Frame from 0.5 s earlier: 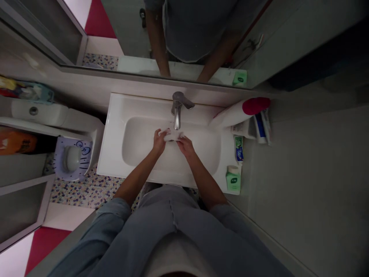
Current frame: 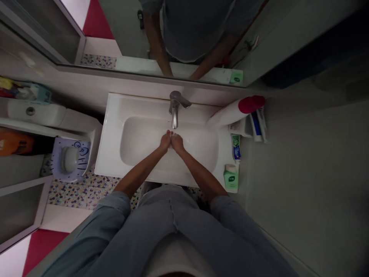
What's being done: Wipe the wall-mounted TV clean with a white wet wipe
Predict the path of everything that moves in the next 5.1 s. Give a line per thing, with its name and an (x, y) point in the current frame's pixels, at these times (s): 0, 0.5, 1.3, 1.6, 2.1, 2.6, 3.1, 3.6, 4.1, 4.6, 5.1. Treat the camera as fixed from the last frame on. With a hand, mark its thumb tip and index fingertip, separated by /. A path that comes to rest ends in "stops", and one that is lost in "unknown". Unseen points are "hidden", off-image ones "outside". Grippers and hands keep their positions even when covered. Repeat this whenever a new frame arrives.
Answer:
left hand: (169, 131)/(174, 137) (151, 129)/(155, 137) (164, 131)/(169, 133) (165, 135)/(169, 139) (168, 129)/(166, 125) (157, 135)/(162, 133) (166, 129)/(172, 130) (174, 129)/(173, 132) (165, 133)/(169, 130) (158, 133)/(163, 131) (172, 131)/(173, 130)
right hand: (170, 132)/(170, 138) (179, 134)/(178, 134) (168, 139)/(170, 137) (174, 131)/(175, 132) (171, 128)/(168, 130) (173, 126)/(173, 131) (172, 128)/(171, 131) (190, 137)/(188, 134) unknown

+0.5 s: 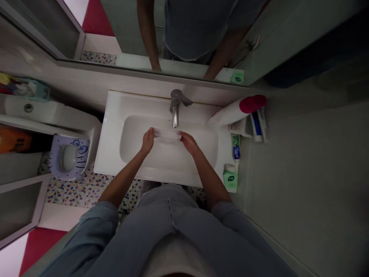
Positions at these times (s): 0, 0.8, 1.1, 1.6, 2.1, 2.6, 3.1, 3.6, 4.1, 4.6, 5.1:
white wet wipe: (167, 136) (170, 137) (171, 137) (171, 135) (171, 134) (171, 132) (170, 132) (170, 132) (171, 133) (172, 131) (167, 137)
left hand: (151, 128)/(155, 136) (164, 130)/(169, 132) (165, 134)/(169, 138) (168, 128)/(166, 124) (157, 134)/(162, 132) (166, 128)/(172, 129) (174, 127)/(173, 131) (165, 131)/(169, 129) (158, 132)/(163, 130) (172, 130)/(173, 129) (166, 130)/(167, 130)
right hand: (179, 133)/(178, 133) (168, 138)/(170, 136) (174, 130)/(175, 131) (171, 127)/(168, 128) (173, 125)/(174, 130) (172, 127)/(171, 130) (190, 136)/(188, 133) unknown

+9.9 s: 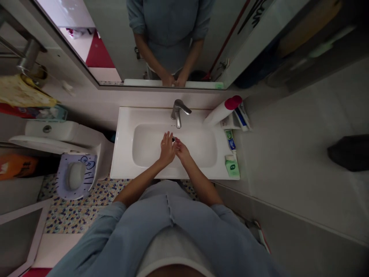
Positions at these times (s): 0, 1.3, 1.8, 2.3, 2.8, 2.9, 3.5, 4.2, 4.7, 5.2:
white wet wipe: (173, 144) (177, 144) (185, 130) (186, 131) (190, 134) (193, 137) (186, 148) (194, 122) (188, 117) (197, 129)
left hand: (175, 143)/(173, 134) (180, 146)/(178, 143) (179, 131)/(175, 133) (184, 137)/(178, 131) (188, 134)/(182, 121) (190, 135)/(182, 133) (159, 131)/(179, 139) (174, 118)/(166, 115) (172, 123)/(167, 115) (184, 139)/(174, 139)
right hand: (176, 133)/(177, 140) (176, 140)/(175, 142) (189, 142)/(191, 141) (189, 127)/(183, 125) (193, 131)/(188, 131) (195, 126)/(190, 127) (199, 125)/(197, 127) (217, 110)/(214, 106) (207, 114)/(204, 107) (213, 107)/(208, 108)

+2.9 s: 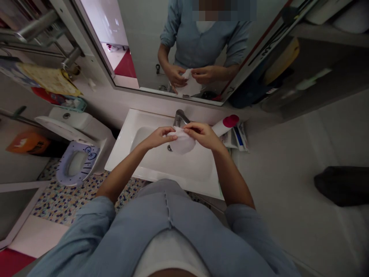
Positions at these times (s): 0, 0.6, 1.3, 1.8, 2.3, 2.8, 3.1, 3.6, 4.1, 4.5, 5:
white wet wipe: (182, 141) (176, 151) (185, 128) (182, 123) (186, 133) (188, 135) (166, 130) (68, 171) outside outside outside
left hand: (179, 138)/(175, 137) (155, 130)/(172, 142) (167, 120)/(161, 116) (167, 126)/(165, 118) (171, 138)/(164, 138) (181, 153)/(185, 153) (164, 137)/(165, 131) (63, 185)/(72, 170) outside outside unknown
right hand: (184, 130)/(181, 131) (190, 132)/(191, 135) (208, 120)/(207, 118) (199, 123)/(199, 118) (202, 116)/(201, 118) (183, 119)/(184, 119) (171, 139)/(163, 140) (79, 163)/(79, 150) outside outside unknown

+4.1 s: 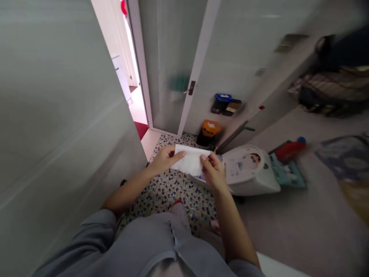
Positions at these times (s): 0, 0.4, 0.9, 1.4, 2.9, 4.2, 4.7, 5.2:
white wet wipe: (190, 160) (174, 106) (160, 79) (135, 65) (129, 52) (177, 34) (194, 40) (212, 47)
left hand: (187, 152)/(187, 153) (170, 98)/(169, 104) (152, 71)/(154, 79) (129, 59)/(129, 65) (128, 44)/(130, 43) (176, 28)/(177, 30) (195, 39)/(197, 39) (209, 48)/(213, 45)
right hand: (201, 155)/(200, 155) (177, 99)/(175, 103) (161, 72)/(160, 78) (137, 60)/(140, 67) (131, 52)/(127, 52) (179, 33)/(178, 31) unknown

